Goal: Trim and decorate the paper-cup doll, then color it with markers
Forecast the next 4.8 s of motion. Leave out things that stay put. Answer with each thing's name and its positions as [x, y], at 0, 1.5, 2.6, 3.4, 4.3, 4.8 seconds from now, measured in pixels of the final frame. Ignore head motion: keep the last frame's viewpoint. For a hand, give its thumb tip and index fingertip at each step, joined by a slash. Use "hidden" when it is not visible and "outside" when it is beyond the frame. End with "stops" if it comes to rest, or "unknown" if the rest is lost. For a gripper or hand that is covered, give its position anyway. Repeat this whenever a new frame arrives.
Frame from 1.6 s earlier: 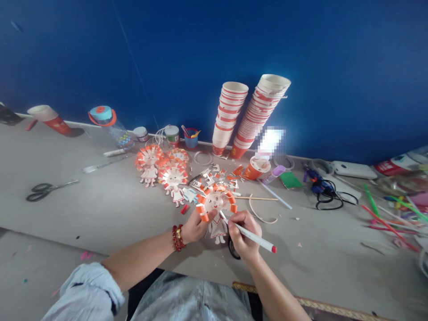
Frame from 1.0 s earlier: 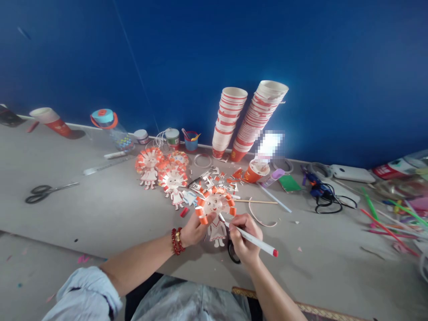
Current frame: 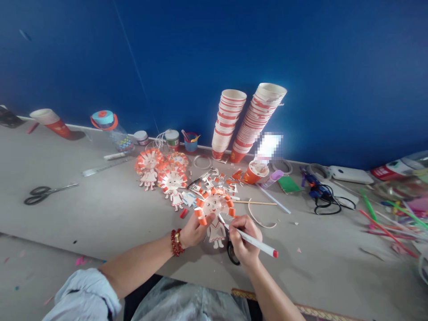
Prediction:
white marker with red end: [253, 241] [253, 240] [252, 226] [251, 228] stops
left hand: [214, 214]/[222, 205] [212, 214]/[218, 202] [223, 219]/[219, 229] [220, 216]/[227, 218] [219, 216]/[226, 214] [220, 216]/[225, 213]

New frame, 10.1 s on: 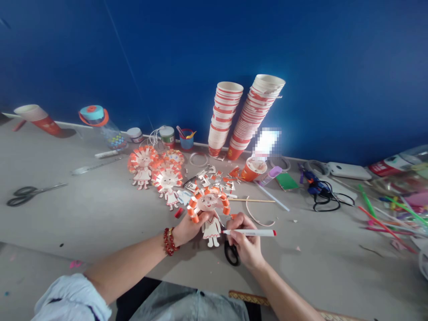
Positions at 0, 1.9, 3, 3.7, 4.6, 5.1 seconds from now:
white marker with red end: [250, 233] [245, 243] stops
right hand: [231, 230]/[234, 233] [224, 233]/[227, 235] [224, 232]/[226, 235] [225, 233]/[226, 236] [226, 234]/[227, 238] [226, 235]/[228, 239]

